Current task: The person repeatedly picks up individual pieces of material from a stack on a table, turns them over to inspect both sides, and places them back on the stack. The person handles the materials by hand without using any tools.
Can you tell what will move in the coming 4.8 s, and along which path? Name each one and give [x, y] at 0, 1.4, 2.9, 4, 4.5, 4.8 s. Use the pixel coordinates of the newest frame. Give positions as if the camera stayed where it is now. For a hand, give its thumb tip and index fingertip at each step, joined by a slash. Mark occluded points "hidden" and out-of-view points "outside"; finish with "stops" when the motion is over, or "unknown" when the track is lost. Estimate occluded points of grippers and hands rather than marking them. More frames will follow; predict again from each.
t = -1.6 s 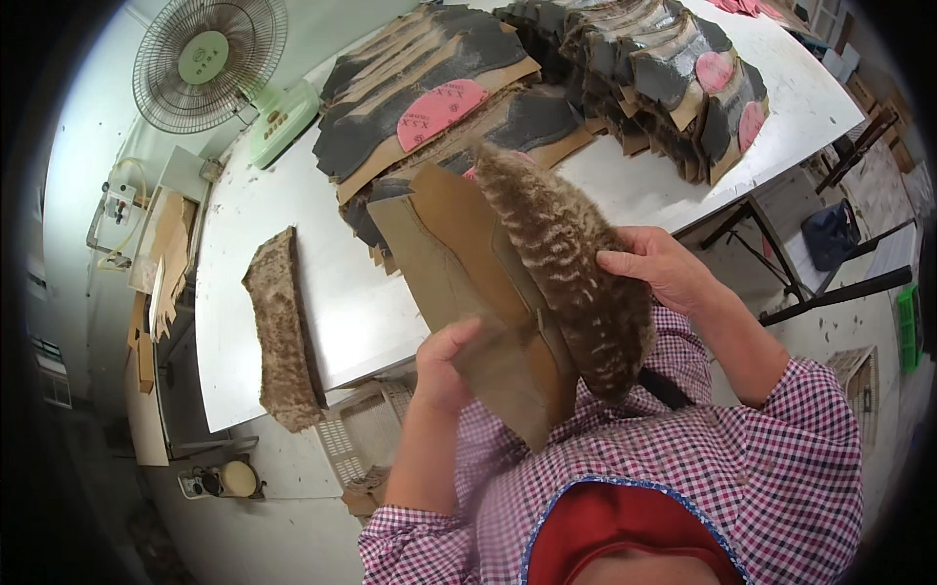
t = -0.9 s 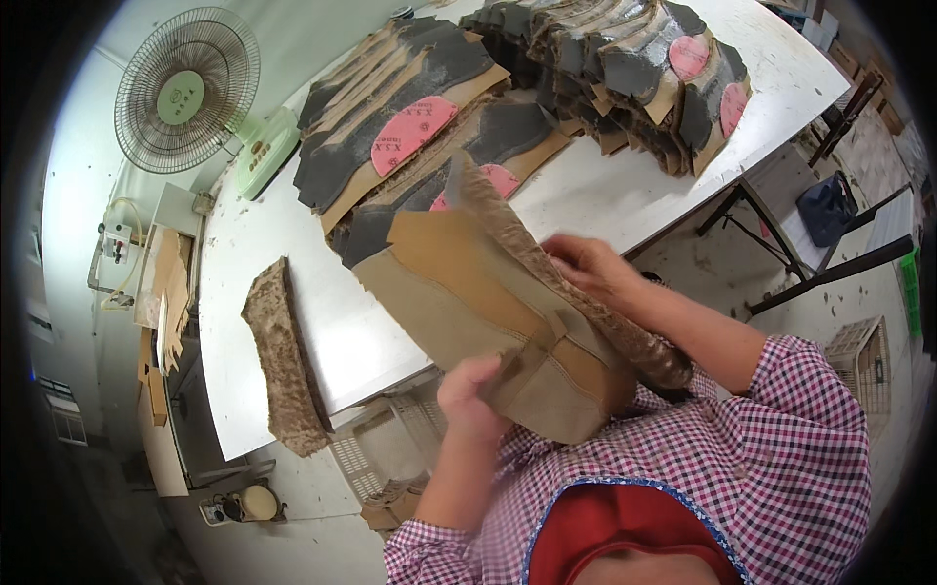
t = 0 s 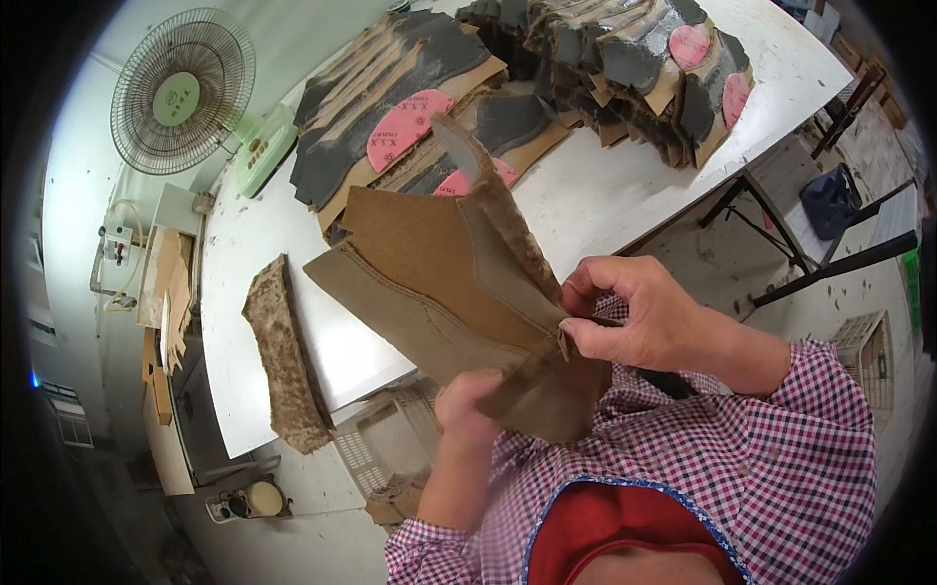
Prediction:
tan and olive leather boot upper: [466, 314] [495, 337] [476, 360] [490, 374] stops
brown fur lining with grey backing: [509, 227] [517, 262] [483, 248] [490, 290] [485, 309] [474, 309]
left hand: [481, 378]/[493, 314] [401, 315]/[426, 272] [395, 357]/[417, 301] [431, 377]/[457, 321] [445, 377]/[477, 330] [456, 380]/[484, 327]
right hand: [570, 329]/[572, 312] [578, 328]/[579, 316] [553, 349]/[552, 312] [556, 362]/[564, 342] [544, 361]/[547, 339] [543, 356]/[544, 336]

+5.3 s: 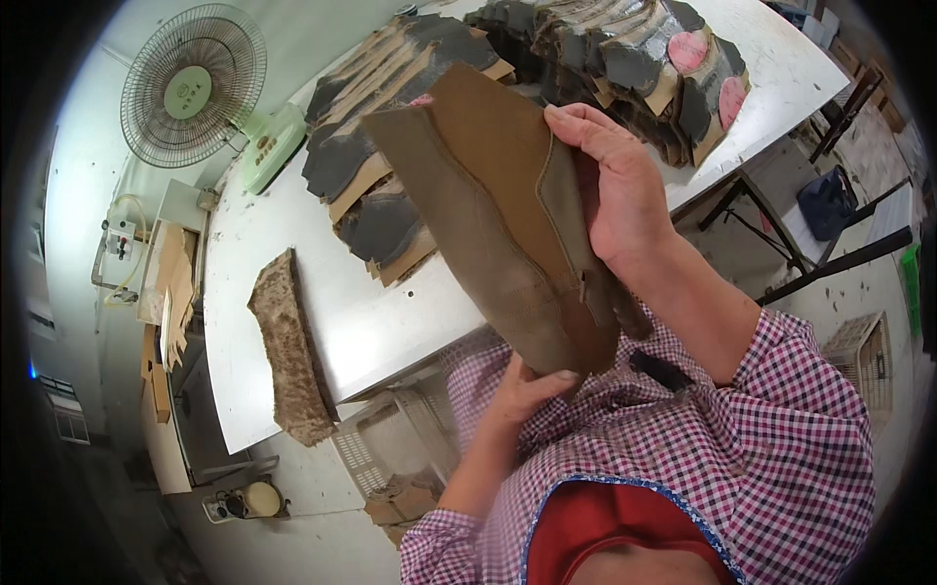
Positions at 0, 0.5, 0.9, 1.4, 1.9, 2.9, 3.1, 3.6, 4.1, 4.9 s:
tan and olive leather boot upper: [512, 227] [511, 277] [504, 323] [505, 312] [503, 284] [509, 279] [451, 266] [437, 278] [444, 275] [441, 266]
brown fur lining with grey backing: [627, 307] [629, 304] [580, 263] [592, 281] [574, 253] [576, 265] [560, 264] [549, 276] [554, 279] [553, 284]
left hand: [559, 377]/[562, 330] [563, 373]/[561, 333] [527, 404]/[509, 332] [531, 384]/[518, 317] [545, 393]/[538, 323] [513, 330]/[508, 280] [521, 333]/[485, 282] [517, 347]/[482, 296] [532, 351]/[498, 301] [547, 357]/[512, 306]
right hand: [561, 118]/[550, 128] [576, 282]/[553, 288] [587, 223]/[587, 221] [612, 217]/[609, 205] [619, 342]/[621, 314] [623, 331]/[623, 318] [617, 319]/[617, 300] [598, 328]/[603, 313] [593, 328]/[598, 314] [586, 328]/[587, 316]

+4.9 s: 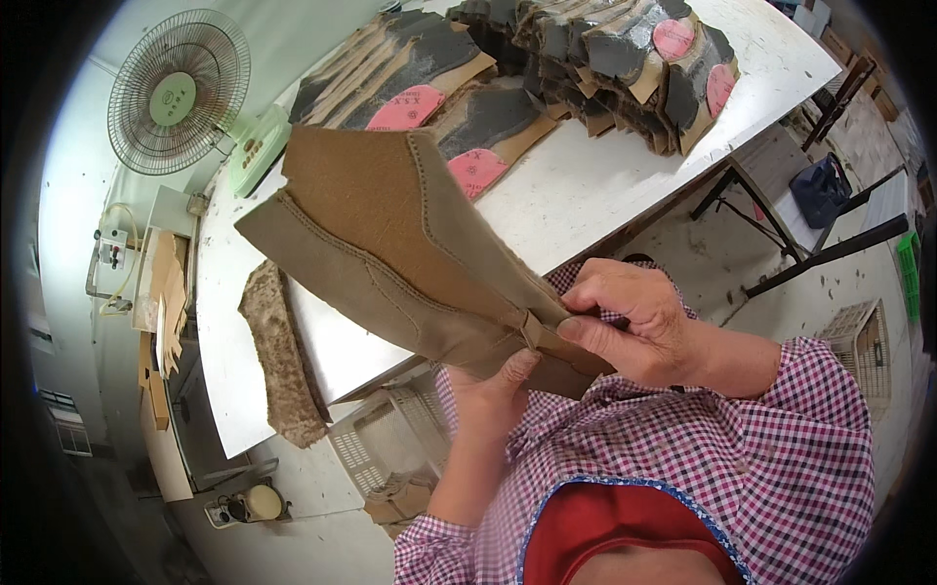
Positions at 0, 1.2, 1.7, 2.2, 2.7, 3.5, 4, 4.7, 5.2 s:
tan and olive leather boot upper: [417, 266] [505, 273] [498, 239] [518, 296] hidden hidden hidden hidden hidden
brown fur lining with grey backing: [534, 281] hidden [427, 224] [502, 259] [509, 261] [508, 270] [512, 255] [522, 249] [525, 249]
left hand: [531, 356]/[494, 304] [569, 351]/[561, 323] [430, 299]/[428, 268] [515, 316]/[503, 296] [469, 342]/[468, 328] [397, 367]/[393, 346] [459, 282]/[465, 259] [492, 306]/[509, 267] [497, 307]/[510, 269]
right hand: [569, 326]/[570, 314] [542, 199]/[531, 184] [548, 106]/[521, 134] [538, 266]/[495, 238] [493, 306]/[448, 285] [485, 322]/[445, 296] [552, 296]/[533, 263] [590, 195]/[593, 168] [593, 190]/[601, 181]

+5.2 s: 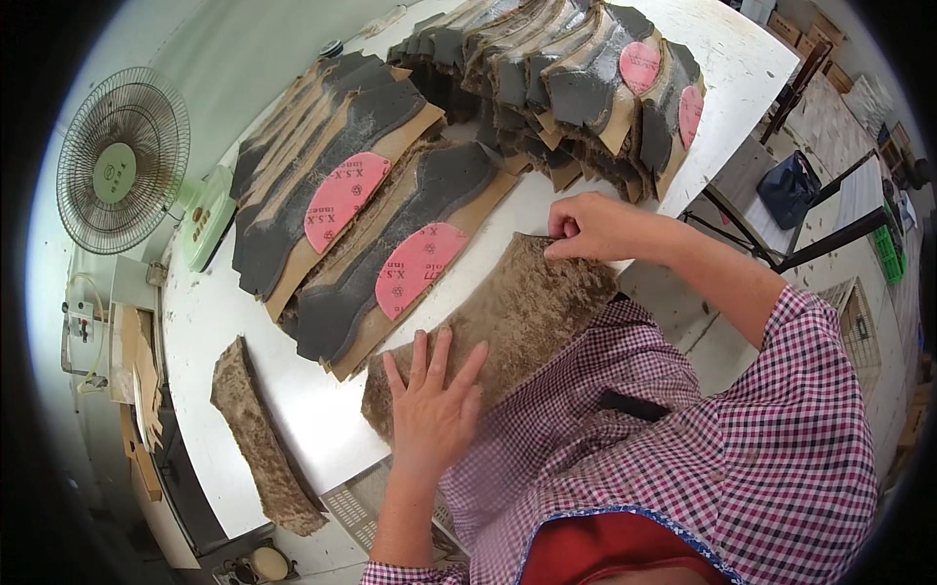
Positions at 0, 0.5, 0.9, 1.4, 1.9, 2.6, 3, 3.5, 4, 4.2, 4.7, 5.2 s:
brown fur lining with grey backing: [495, 325] [494, 328] [476, 323] [468, 336] [252, 421] [259, 443] stops
bundle of leather uppers and linings: [322, 168] [322, 168] [322, 168] [322, 168] [322, 168] [322, 168] [311, 181] [323, 247] [378, 316] [335, 304] stops
brown fur lining with grey backing: hidden hidden hidden hidden hidden hidden hidden hidden hidden [441, 344] [524, 354] [404, 382]
tan and olive leather boot upper: [340, 197] [340, 197] [340, 197] [340, 197] [340, 197] [340, 197] [335, 212] [360, 315] [406, 346] [361, 340] [361, 340] hidden
left hand: [474, 388]/[481, 348] [476, 390]/[479, 349] [547, 323]/[535, 276] [480, 324]/[455, 299] [225, 411]/[237, 424] [263, 250]/[252, 253] [270, 233]/[262, 222] [299, 360]/[280, 323] [356, 376]/[339, 366] [475, 401]/[478, 394] [420, 316]/[398, 286] [405, 398]/[425, 332]
right hand: [559, 252]/[567, 239] [553, 233]/[560, 228] [550, 231]/[549, 221] [544, 267]/[533, 211] [563, 229]/[549, 203] [356, 195]/[359, 200] [375, 169]/[368, 188] [493, 203]/[464, 212] [428, 294]/[440, 295] [423, 299]/[443, 308] [570, 357]/[534, 336] [510, 422]/[482, 346]

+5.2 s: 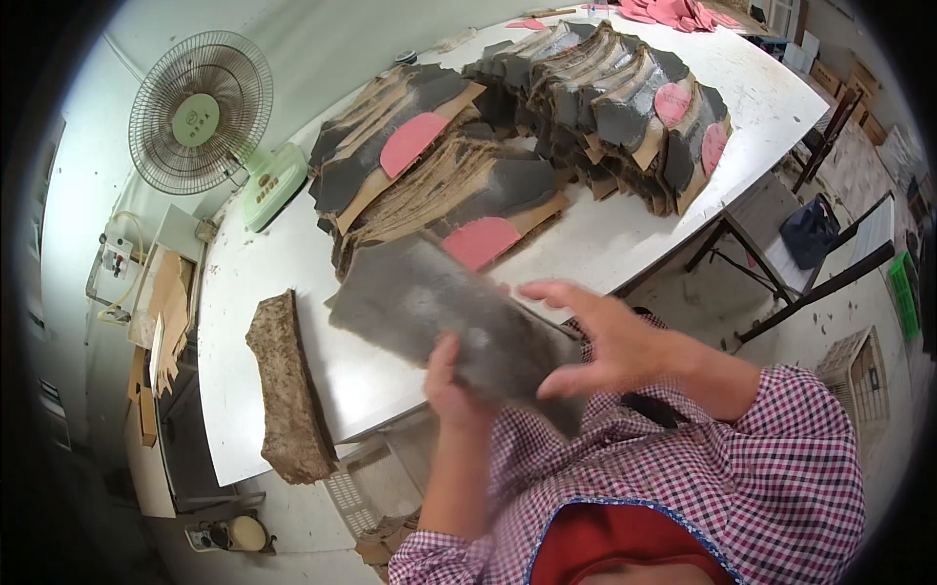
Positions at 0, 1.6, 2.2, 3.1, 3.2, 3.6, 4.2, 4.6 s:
brown fur lining with grey backing: [454, 325] [484, 231] [509, 288] [526, 292] [550, 298] [542, 296] [499, 301] [499, 315]
tan and olive leather boot upper: hidden [494, 344] [519, 367] [511, 370] [519, 379] [513, 389] [486, 382] [488, 392]
left hand: [453, 335]/[479, 287] [493, 404]/[513, 388] [477, 420]/[474, 375] [441, 369]/[466, 326] [451, 378]/[477, 330] [458, 405]/[478, 349] [433, 399]/[454, 344] [446, 409]/[468, 353]
right hand: [542, 368]/[527, 301] [562, 350]/[559, 328] [547, 349]/[550, 342] [569, 313]/[550, 297] [557, 276]/[523, 277] [537, 311]/[526, 310] [552, 370]/[552, 340] [558, 380]/[558, 364]

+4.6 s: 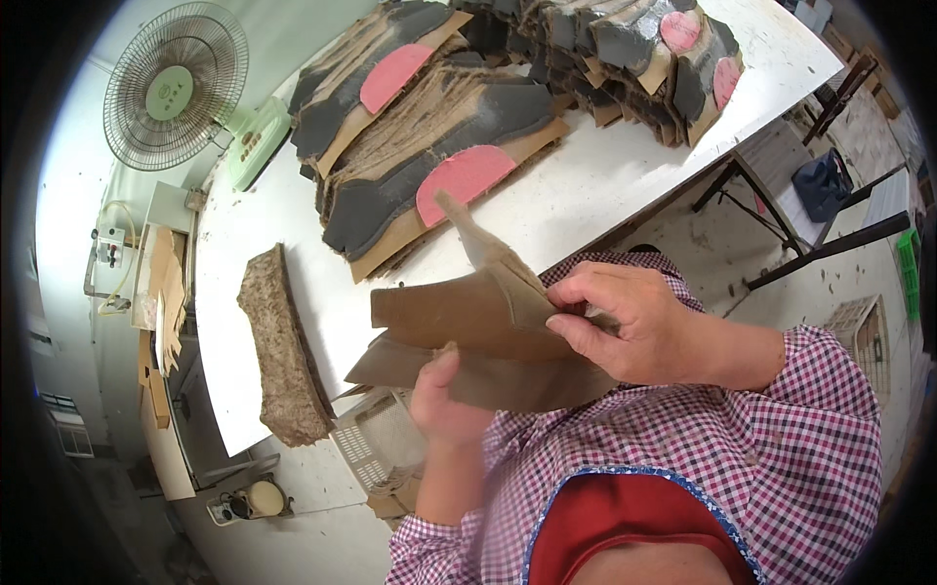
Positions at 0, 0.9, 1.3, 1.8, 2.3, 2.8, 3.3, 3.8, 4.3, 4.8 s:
brown fur lining with grey backing: [490, 252] [484, 278] [629, 329] [631, 328] [626, 326] [630, 316] [568, 279] [547, 272] [509, 245] [515, 256]
tan and olive leather boot upper: [476, 344] [501, 348] [515, 290] [527, 248] [531, 249] [519, 254] [451, 279] [468, 284] [432, 291] [425, 264]
left hand: [435, 362]/[458, 297] [478, 352]/[503, 302] [463, 326]/[489, 272] [503, 302]/[504, 280] [520, 309]/[514, 283] [569, 382]/[579, 336] [512, 385]/[499, 326] [516, 386]/[506, 317] [504, 365]/[484, 304] [507, 371]/[484, 307]
right hand: [560, 326]/[559, 307] [555, 319]/[553, 300] [554, 233]/[571, 242] [564, 135]/[567, 158] [567, 121]/[568, 140] [538, 89]/[507, 112] [559, 251]/[528, 264] [520, 247]/[526, 258] [572, 293]/[570, 262] [575, 332]/[577, 307]

